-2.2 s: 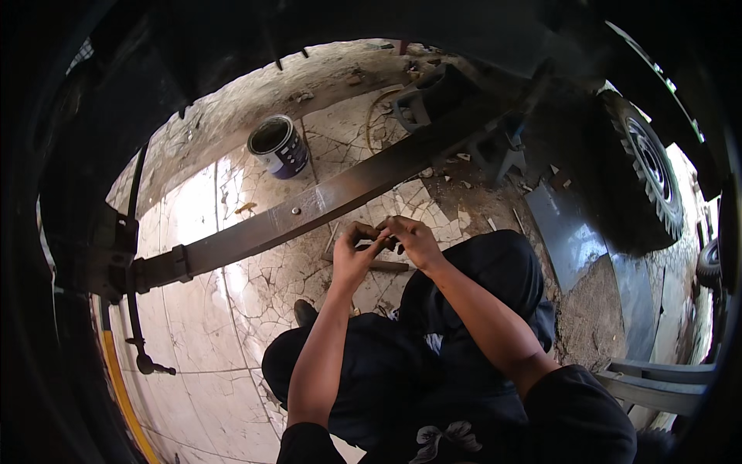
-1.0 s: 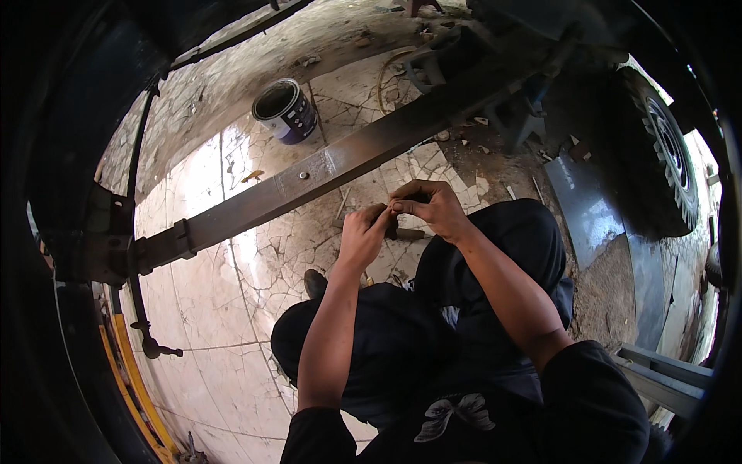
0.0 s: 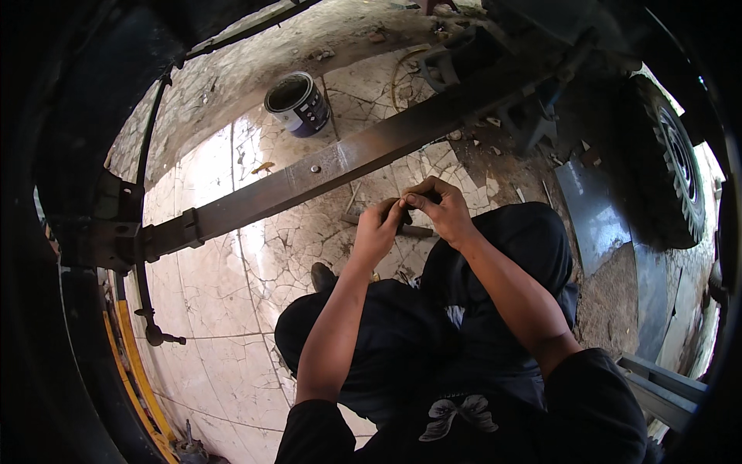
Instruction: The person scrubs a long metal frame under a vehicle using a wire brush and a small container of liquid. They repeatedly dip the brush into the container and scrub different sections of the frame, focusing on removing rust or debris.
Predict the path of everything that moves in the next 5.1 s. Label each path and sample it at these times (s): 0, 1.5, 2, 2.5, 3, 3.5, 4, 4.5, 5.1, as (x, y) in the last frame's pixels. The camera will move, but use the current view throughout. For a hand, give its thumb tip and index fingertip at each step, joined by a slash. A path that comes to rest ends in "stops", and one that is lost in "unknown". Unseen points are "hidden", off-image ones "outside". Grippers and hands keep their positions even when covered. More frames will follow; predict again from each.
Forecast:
small piece of sandpaper: (405, 205) (396, 209) (402, 193) (417, 167) (394, 133) (391, 124) (405, 130) (407, 128) (395, 123)
left hand: (401, 204)/(403, 203) (382, 202)/(398, 204) (385, 193)/(396, 198) (373, 186)/(379, 187) (334, 178)/(334, 161) (350, 177)/(357, 154) (334, 173)/(334, 155) (344, 171)/(343, 156) (347, 159)/(344, 150)
right hand: (408, 197)/(407, 194) (401, 214)/(394, 196) (404, 189)/(405, 185) (418, 172)/(418, 156) (393, 142)/(390, 127) (390, 127)/(388, 117) (406, 132)/(401, 123) (410, 131)/(402, 120) (401, 125)/(387, 118)

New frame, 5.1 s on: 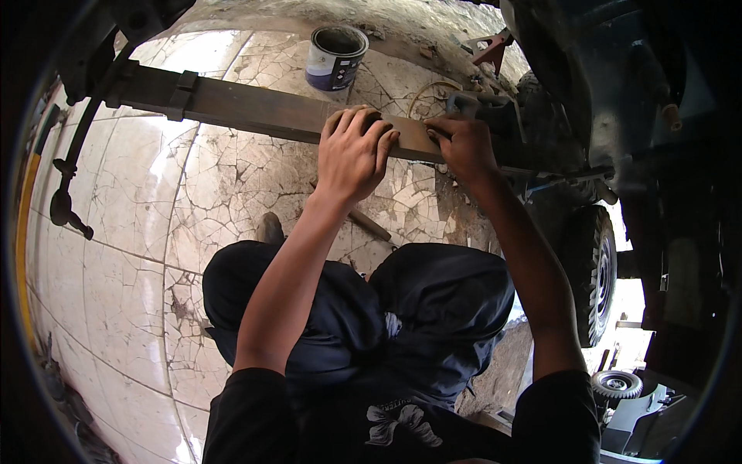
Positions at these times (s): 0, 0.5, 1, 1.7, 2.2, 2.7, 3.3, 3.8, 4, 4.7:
small piece of sandpaper: (432, 131) (429, 137) (424, 133) (439, 148) (424, 121) (436, 143) (433, 138) (436, 137) (433, 130) (450, 154)
left hand: (390, 134)/(385, 124) (378, 123)/(373, 109) (382, 132)/(373, 108) (378, 154)/(378, 106) (377, 152)/(377, 106) (380, 154)/(377, 112) (383, 153)/(383, 109) (384, 150)/(383, 111) (385, 151)/(384, 110) (382, 149)/(378, 113)
right hand: (436, 137)/(429, 123) (434, 139)/(426, 130) (428, 138)/(425, 123) (442, 152)/(435, 139) (422, 126)/(421, 117) (434, 147)/(433, 136) (432, 139)/(432, 130) (434, 138)/(434, 129) (431, 131)/(430, 123) (445, 156)/(447, 144)

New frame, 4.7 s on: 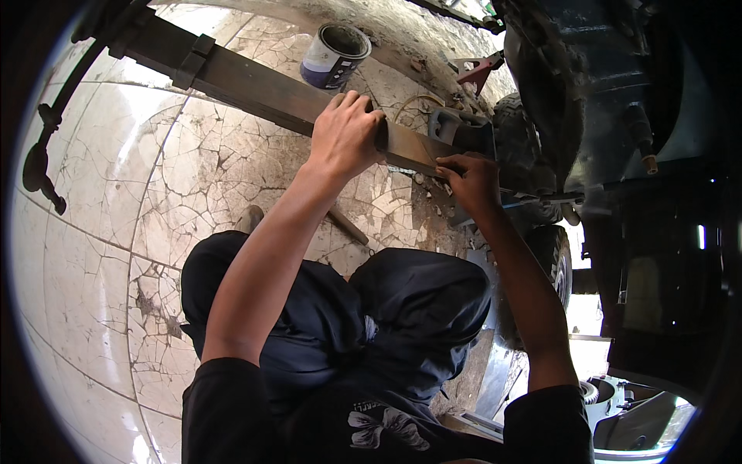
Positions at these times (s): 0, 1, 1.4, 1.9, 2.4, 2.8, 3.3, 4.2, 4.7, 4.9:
small piece of sandpaper: (442, 168) (420, 135) (448, 173) (452, 159) (435, 154) (440, 159) (436, 158) (426, 137) (422, 134) (429, 145)
right hand: (437, 170)/(440, 159) (420, 139)/(422, 132) (444, 177)/(446, 165) (448, 165)/(453, 152) (431, 154)/(433, 145) (436, 159)/(438, 152) (434, 158)/(435, 151) (423, 141)/(424, 133) (421, 138)/(425, 131) (431, 149)/(439, 144)

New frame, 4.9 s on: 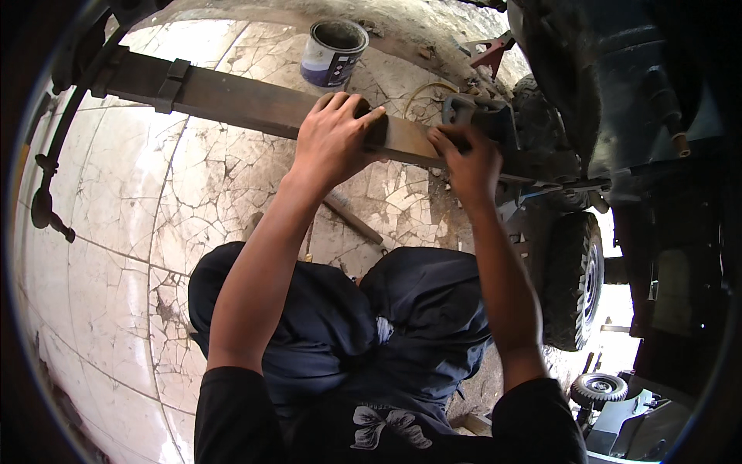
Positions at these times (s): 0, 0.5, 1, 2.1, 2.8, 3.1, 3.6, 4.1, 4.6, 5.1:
small piece of sandpaper: (435, 136) (418, 187) (391, 203) (363, 216) (461, 152) (450, 149) (430, 134) (425, 122) (427, 129) (422, 125)
left hand: (381, 154)/(386, 111) (381, 203)/(386, 178) (356, 203)/(360, 194) (358, 222)/(355, 208) (406, 130)/(403, 126) (401, 118)/(389, 112) (402, 117)/(386, 114) (397, 127)/(387, 114) stops
right hand: (436, 139)/(445, 134) (423, 185)/(424, 173) (390, 209)/(393, 190) (368, 225)/(365, 211) (462, 161)/(463, 145) (449, 154)/(447, 144) (434, 142)/(433, 130) (427, 131)/(429, 122) (426, 136)/(429, 127) (420, 133)/(426, 125)

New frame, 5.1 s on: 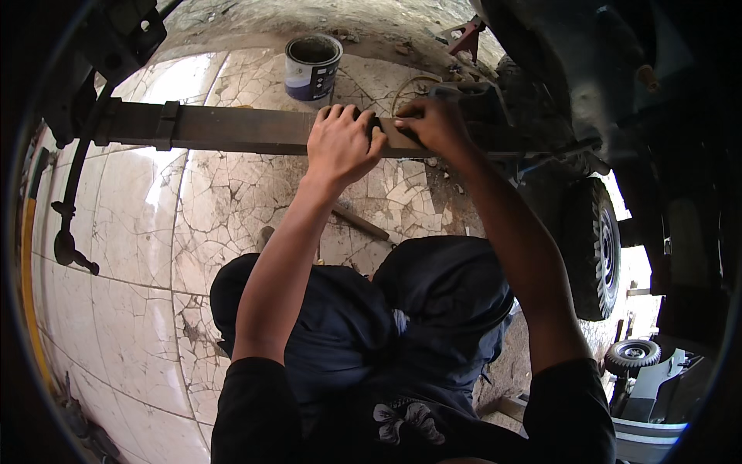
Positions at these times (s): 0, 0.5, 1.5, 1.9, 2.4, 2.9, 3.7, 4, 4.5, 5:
small piece of sandpaper: (399, 119) (400, 119) (433, 134) (453, 137) (441, 125) (426, 123) (399, 120) (438, 122) (435, 123) (415, 121)
left hand: (378, 129)/(366, 114) (376, 121)/(368, 117) (383, 112)/(363, 118) (381, 113)/(364, 119) (377, 114)/(364, 120) (372, 113)/(365, 119) (372, 110)/(364, 115) (374, 114)/(363, 118) stops
right hand: (398, 127)/(403, 118) (399, 125)/(403, 116) (430, 139)/(434, 131) (447, 139)/(449, 132) (434, 129)/(436, 121) (422, 128)/(427, 122) (401, 121)/(408, 119) (428, 123)/(432, 121) (433, 125)/(436, 125) (415, 121)/(419, 119)

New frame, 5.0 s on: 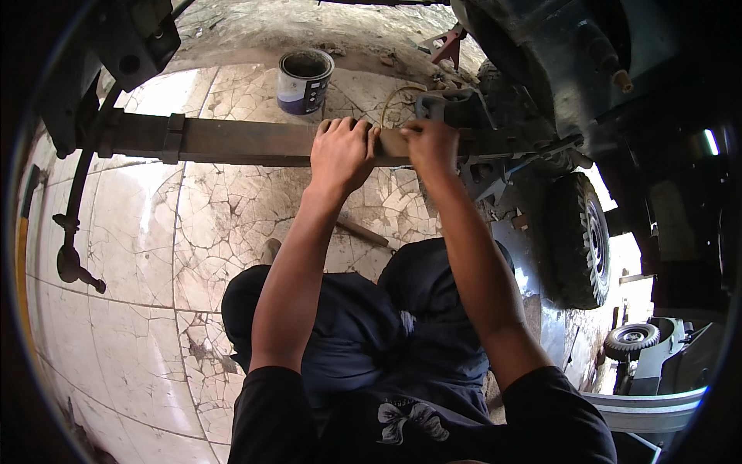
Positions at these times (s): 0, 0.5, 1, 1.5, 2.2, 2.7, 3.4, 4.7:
wooden-handled wire brush: (357, 230) (357, 230) (329, 221) (320, 215) (454, 165) (388, 117) (387, 115) (380, 122)
small piece of sandpaper: (406, 130) (416, 201) (316, 226) (310, 224) (320, 212) (311, 212) (307, 221) (335, 215)
left hand: (372, 130)/(362, 129) (392, 198)/(387, 188) (311, 210)/(320, 212) (303, 199)/(309, 205) (314, 190)/(318, 194) (306, 189)/(309, 193) (302, 202)/(305, 204) (337, 200)/(342, 203)
right hand: (407, 129)/(410, 128) (413, 199)/(417, 195) (347, 233)/(342, 217) (340, 228)/(344, 221) (473, 197)/(476, 170) (401, 142)/(401, 121) (391, 136)/(393, 112) (386, 154)/(396, 131)

